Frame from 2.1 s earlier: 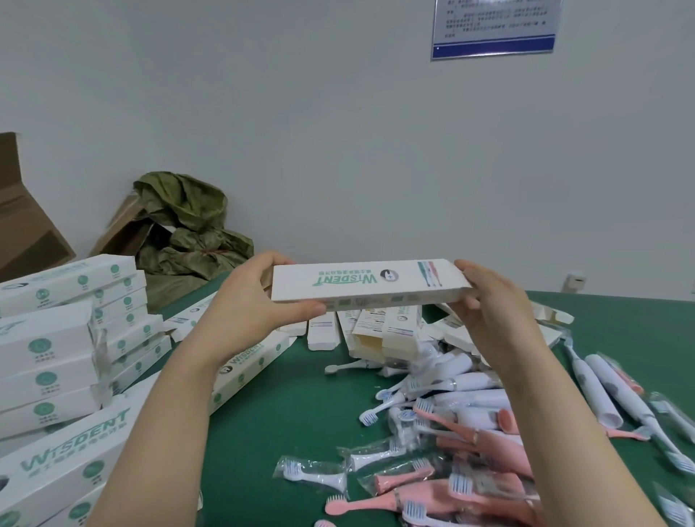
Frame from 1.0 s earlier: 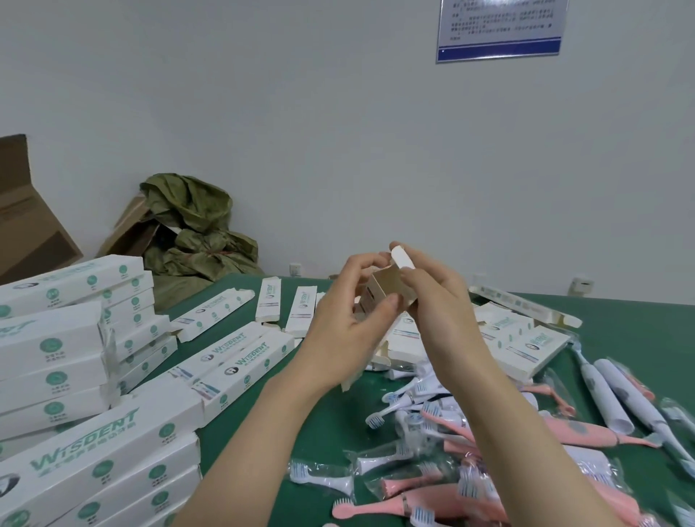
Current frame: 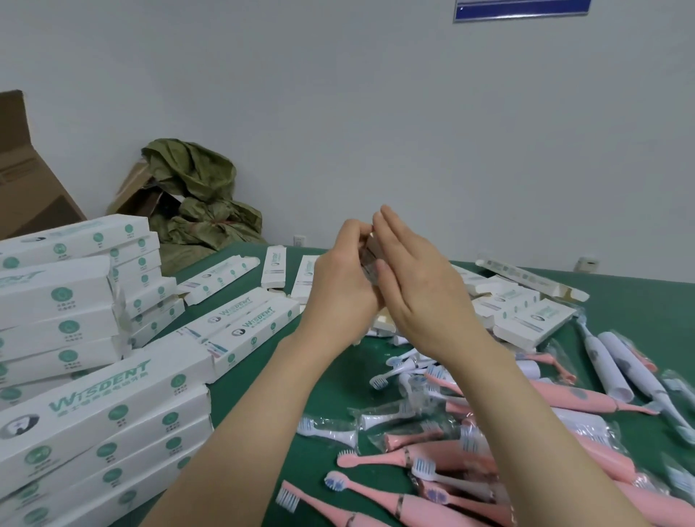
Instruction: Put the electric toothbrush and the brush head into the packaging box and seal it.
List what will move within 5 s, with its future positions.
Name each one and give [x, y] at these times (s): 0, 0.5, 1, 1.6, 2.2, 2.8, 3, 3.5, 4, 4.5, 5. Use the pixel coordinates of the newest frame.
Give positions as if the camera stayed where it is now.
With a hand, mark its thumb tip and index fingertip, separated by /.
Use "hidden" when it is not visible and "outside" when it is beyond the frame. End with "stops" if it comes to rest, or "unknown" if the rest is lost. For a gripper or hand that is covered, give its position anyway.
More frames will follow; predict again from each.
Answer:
white Wisdent toothbrush box: [371, 266] [360, 210] [384, 275] [351, 321] [331, 325] [328, 315] [326, 315] [325, 315] [336, 293] [343, 279] [319, 303]
white electric toothbrush: [413, 367] [413, 367] [413, 367] [413, 367] [413, 367] [413, 367] [439, 368] [436, 357] [479, 234] [388, 261] hidden
left hand: [390, 271]/[388, 243] [341, 197]/[299, 168] [405, 288]/[399, 222] [388, 246]/[380, 266] [390, 290]/[383, 259] [374, 282]/[369, 251] [371, 282]/[368, 252] [372, 287]/[368, 258] [356, 300]/[345, 271] [377, 286]/[366, 249] [349, 262]/[334, 227]
right hand: [380, 259]/[376, 213] [436, 248]/[411, 283] [434, 252]/[423, 265] [396, 254]/[382, 268] [396, 261]/[387, 282] [482, 329]/[449, 325] [479, 330]/[449, 332] [472, 323]/[464, 317] [540, 189]/[543, 181] [403, 232]/[414, 222] [406, 291]/[398, 299]

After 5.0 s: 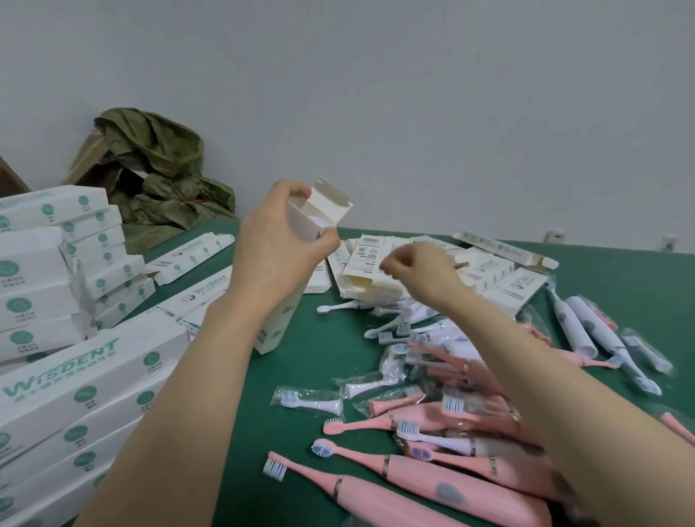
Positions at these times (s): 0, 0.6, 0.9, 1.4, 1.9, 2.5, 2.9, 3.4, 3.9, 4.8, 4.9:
white Wisdent toothbrush box: [299, 272] [293, 279] [331, 253] [347, 264] [344, 260] [329, 243] [287, 275] [291, 295] [320, 280] [330, 277] [335, 271]
wrapped white brush head: [407, 308] [375, 272] [368, 184] [367, 229] [382, 225] hidden hidden hidden hidden hidden hidden
wrapped white brush head: [309, 402] [309, 402] [309, 402] [309, 402] [309, 402] [309, 402] [292, 394] [342, 214] [353, 225] hidden hidden
left hand: [329, 228]/[312, 192] [328, 231]/[311, 199] [355, 254]/[344, 219] [373, 278]/[365, 236] [370, 272]/[362, 226] [355, 253]/[338, 212] [318, 229]/[291, 195] [343, 253]/[326, 207] [362, 273]/[355, 225] [381, 257]/[368, 215] [371, 235]/[363, 215]
right hand: [387, 259]/[379, 268] [372, 248]/[376, 249] [398, 169]/[398, 171] [360, 231]/[368, 234] [360, 234]/[368, 214] [370, 229]/[348, 210] [298, 402]/[301, 377] [342, 215]/[344, 212] [342, 229]/[343, 229] [375, 207]/[365, 238] [372, 202]/[360, 232]

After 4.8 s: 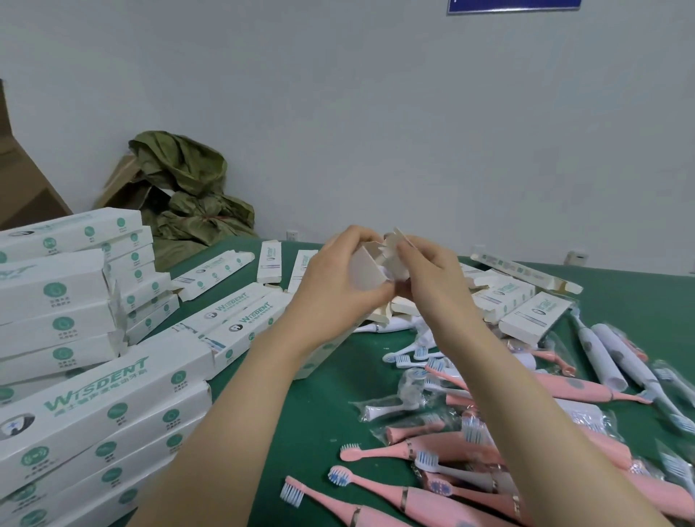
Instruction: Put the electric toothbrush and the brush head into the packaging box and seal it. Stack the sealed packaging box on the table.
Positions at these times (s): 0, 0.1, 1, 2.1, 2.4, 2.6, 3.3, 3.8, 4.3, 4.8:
white Wisdent toothbrush box: [347, 299] [352, 293] [358, 290] [70, 369] [43, 385] [50, 378] stops
white Wisdent box with open flaps: [244, 329] [244, 329] [244, 329] [244, 329] [244, 329] [244, 329] [264, 329] [302, 372] [336, 354] [439, 318]
empty white Wisdent box: [223, 311] [223, 311] [223, 311] [223, 311] [223, 311] [226, 313] [234, 317] [279, 372] [289, 365] [415, 314]
left hand: [400, 283]/[387, 242] [390, 261]/[383, 242] [390, 305]/[390, 271] [186, 373]/[155, 327] [147, 383]/[128, 318] [310, 356]/[312, 291] [305, 299]/[237, 298] [320, 330]/[279, 311] [335, 318]/[323, 306] [429, 278]/[399, 277]
right hand: [394, 234]/[384, 264] [392, 230]/[379, 257] [391, 261]/[389, 223] [370, 303]/[359, 307] [355, 351]/[360, 369] [354, 366]/[365, 384] [387, 336]/[383, 340] [396, 340]/[393, 345] [410, 333]/[404, 341] [466, 306]/[456, 312]

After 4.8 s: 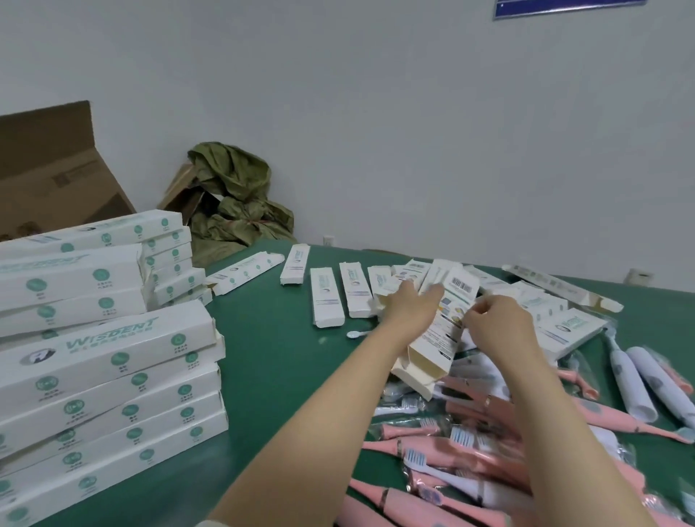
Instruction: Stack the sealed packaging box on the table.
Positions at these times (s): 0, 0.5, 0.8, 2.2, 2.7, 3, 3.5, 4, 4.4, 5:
white Wisdent toothbrush box: [103, 356] [103, 356] [103, 356] [204, 313] [212, 294] [214, 286] [197, 268] stops
white Wisdent box with open flaps: [445, 326] [441, 310] [441, 310] [441, 310] [441, 310] [441, 310] [441, 310] [441, 310] [431, 297] [341, 293]
empty white Wisdent box: [424, 321] [419, 296] [419, 296] [419, 296] [419, 296] [419, 296] [419, 296] [418, 325] [416, 356] [396, 315]
stack of white Wisdent boxes: [114, 435] [114, 435] [114, 435] [205, 387] [211, 357] [210, 341] [204, 311] [185, 317] stops
left hand: [438, 286]/[412, 283] [241, 454]/[215, 476] outside [191, 446]/[155, 435] [225, 396]/[192, 400] [208, 399]/[216, 393] [192, 374]/[207, 374] [331, 318]/[318, 329] [441, 327]/[420, 307] [271, 268]/[330, 291]
right hand: [476, 316]/[466, 322] [218, 293]/[215, 260] [124, 366]/[120, 304] [259, 320]/[239, 283] [264, 297]/[241, 264] [266, 299]/[244, 263] [244, 290]/[234, 247] [340, 243]/[330, 218] [473, 275]/[475, 271] [359, 271]/[357, 277]

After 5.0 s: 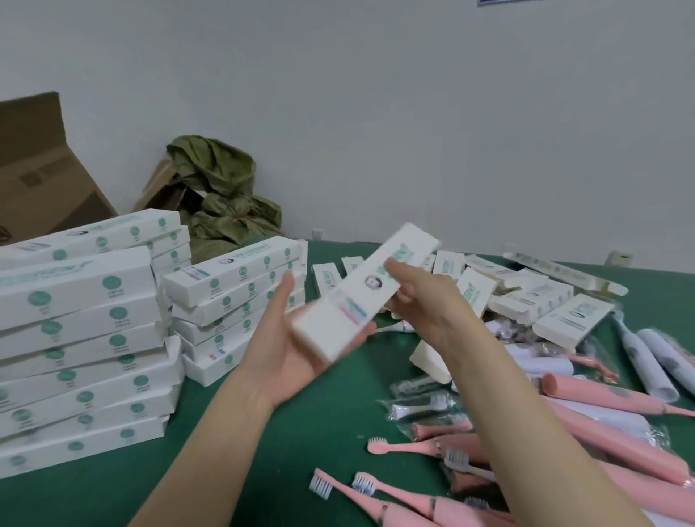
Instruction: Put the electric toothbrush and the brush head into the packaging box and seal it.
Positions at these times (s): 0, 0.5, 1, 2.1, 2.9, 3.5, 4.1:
white Wisdent box with open flaps: [367, 291] [341, 261] [381, 291] [329, 269] [376, 268] [368, 273] [366, 276]
left hand: [295, 268]/[354, 289] [331, 281]/[292, 231] [421, 252]/[418, 221] [344, 238]/[289, 206] [285, 251]/[317, 241] [396, 287]/[389, 231] [370, 259]/[382, 248]
right hand: [382, 267]/[379, 272] [367, 259]/[360, 272] [413, 184]/[373, 218] [396, 209]/[378, 212] [427, 248]/[421, 260] [422, 199]/[410, 250] [393, 235]/[382, 254]

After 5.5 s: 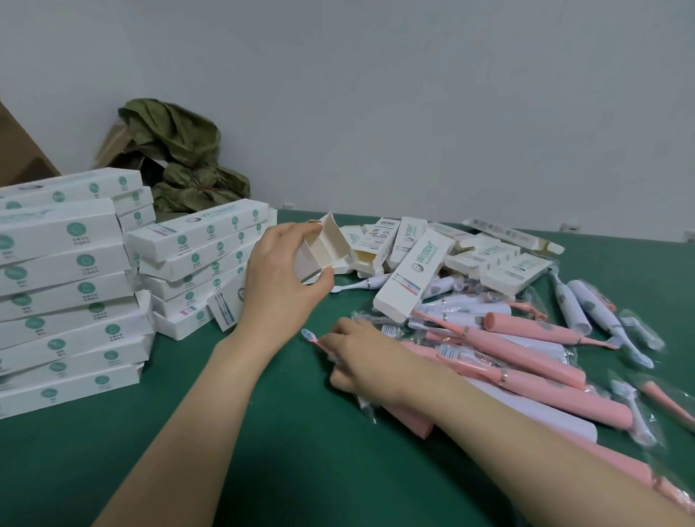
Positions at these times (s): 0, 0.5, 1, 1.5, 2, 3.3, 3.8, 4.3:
white Wisdent box with open flaps: [277, 272] [276, 273] [267, 266] [235, 293] [281, 288] [291, 308] [301, 297] [299, 301]
pink electric toothbrush: [391, 404] [365, 375] [347, 337] [430, 171] [415, 197] hidden hidden hidden
wrapped pink brush head: [529, 310] [529, 310] [529, 310] hidden hidden [529, 296] [402, 209] [392, 245]
left hand: [324, 266]/[320, 224] [323, 267]/[319, 225] [310, 257]/[301, 213] [317, 252]/[312, 227] [352, 259]/[339, 213] [365, 278]/[357, 231] [375, 275]/[361, 223] [377, 277]/[362, 224]
right hand: [332, 368]/[325, 346] [359, 362]/[379, 365] [355, 340]/[373, 341] [472, 172]/[469, 168] [448, 182]/[460, 158] [513, 295]/[515, 300] [385, 231]/[375, 228] [374, 245]/[383, 239]

